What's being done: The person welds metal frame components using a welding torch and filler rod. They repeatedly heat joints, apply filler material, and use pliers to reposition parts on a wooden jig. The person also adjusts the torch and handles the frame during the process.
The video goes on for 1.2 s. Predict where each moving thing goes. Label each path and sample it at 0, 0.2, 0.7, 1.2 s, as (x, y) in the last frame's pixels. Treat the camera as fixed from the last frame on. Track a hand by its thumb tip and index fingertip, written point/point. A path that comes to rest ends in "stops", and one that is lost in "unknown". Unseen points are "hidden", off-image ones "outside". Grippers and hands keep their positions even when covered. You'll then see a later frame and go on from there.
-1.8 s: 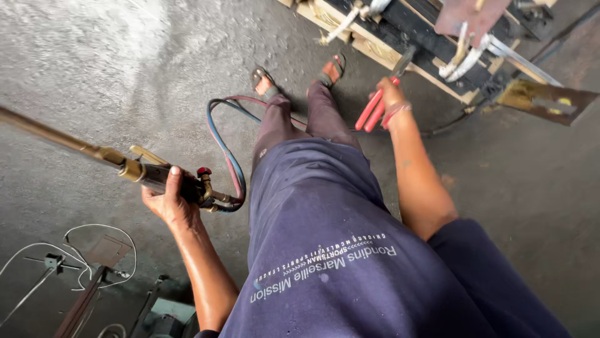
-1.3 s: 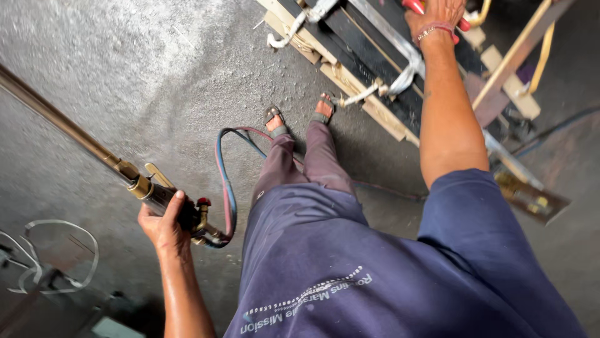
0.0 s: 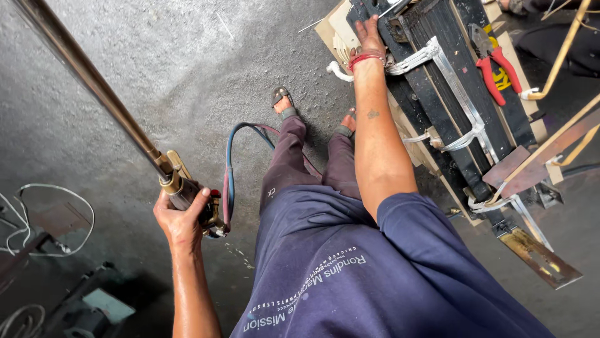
brass and steel welding torch: (171, 182) (173, 176) (167, 162) (189, 168)
thin silver filler rod: hidden hidden (516, 122) (500, 123)
left hand: (207, 189)/(192, 183) (207, 185)/(192, 179) (199, 175)/(185, 165) (204, 188)/(204, 177)
right hand: (377, 15)/(364, 20) (383, 27)/(375, 29) (533, 160)/(536, 161) (541, 151)/(530, 167)

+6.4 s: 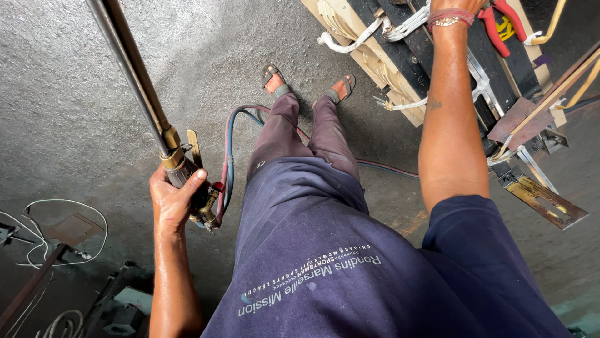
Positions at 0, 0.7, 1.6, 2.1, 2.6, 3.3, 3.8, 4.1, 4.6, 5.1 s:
brass and steel welding torch: (173, 158) (198, 136) (354, 162) (362, 164) (359, 162) stops
thin silver filler rod: hidden hidden (506, 226) (497, 211) (499, 208) (498, 205) stops
left hand: (205, 171)/(194, 165) (226, 162)/(213, 144) (350, 194)/(340, 165) (355, 196)/(346, 169) (352, 195)/(337, 170) (353, 195)/(337, 171) (357, 193)/(344, 157) (357, 192)/(344, 157) (356, 193)/(343, 160) (352, 192)/(340, 160)

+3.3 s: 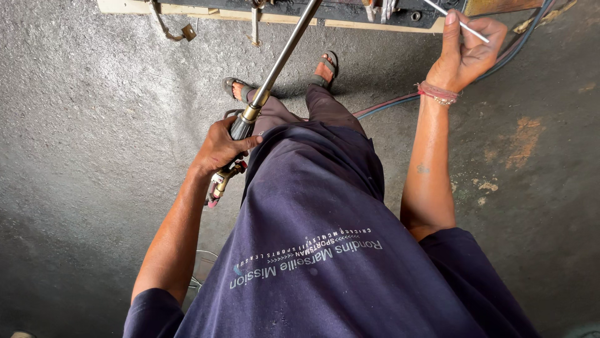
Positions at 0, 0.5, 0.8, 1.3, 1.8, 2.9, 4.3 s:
thin silver filler rod: (452, 18) (452, 20) (448, 19) (448, 19) (443, 16) (441, 11) (436, 12)
left hand: (263, 143)/(248, 135) (263, 139)/(247, 120) (264, 139)/(247, 119) (264, 140)/(248, 123) (263, 141)/(248, 125) (264, 141)/(249, 134) (265, 139)/(249, 124)
right hand: (456, 19)/(472, 26) (455, 21)/(471, 28) (453, 22)/(468, 29) (452, 22)/(468, 28) (447, 17)/(464, 24) (440, 10)/(456, 15) (435, 12)/(450, 18)

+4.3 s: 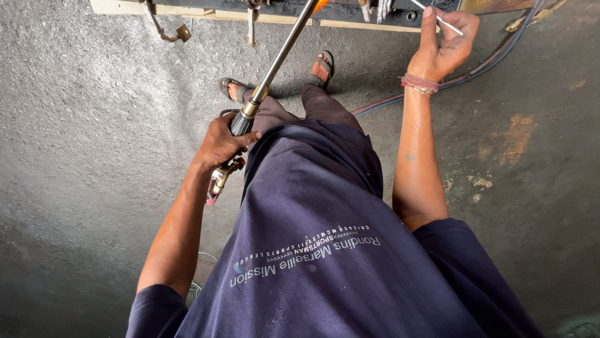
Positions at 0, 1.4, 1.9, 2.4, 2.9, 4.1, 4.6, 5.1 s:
right hand: (431, 13)/(445, 19) (430, 12)/(445, 19) (428, 11)/(440, 20) (425, 8)/(440, 17) (424, 9)/(439, 18) (424, 2)/(437, 12) stops

